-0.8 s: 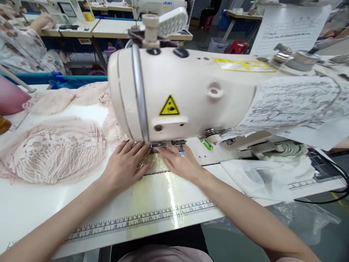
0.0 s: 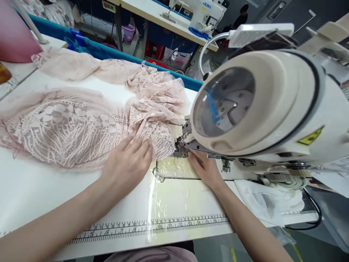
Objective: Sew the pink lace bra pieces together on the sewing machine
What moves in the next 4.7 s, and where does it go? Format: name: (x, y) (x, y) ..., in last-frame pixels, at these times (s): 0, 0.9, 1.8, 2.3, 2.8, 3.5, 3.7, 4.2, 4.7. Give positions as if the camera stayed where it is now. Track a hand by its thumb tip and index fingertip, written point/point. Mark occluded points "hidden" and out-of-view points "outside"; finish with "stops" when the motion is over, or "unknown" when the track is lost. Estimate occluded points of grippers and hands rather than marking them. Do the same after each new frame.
pink lace bra cup piece: (63, 132) (56, 125) (84, 129) (169, 150) (169, 187) (174, 189) (171, 189) (167, 185) (165, 184)
left hand: (147, 154)/(152, 145) (119, 132)/(122, 131) (38, 102)/(77, 111) unknown
right hand: (193, 157)/(186, 153) (192, 155)/(184, 149) (198, 154)/(187, 146) (206, 154)/(195, 147) (203, 170)/(195, 171) (207, 160)/(194, 162) (205, 161)/(193, 163) (201, 161)/(190, 159) (200, 159)/(190, 157)

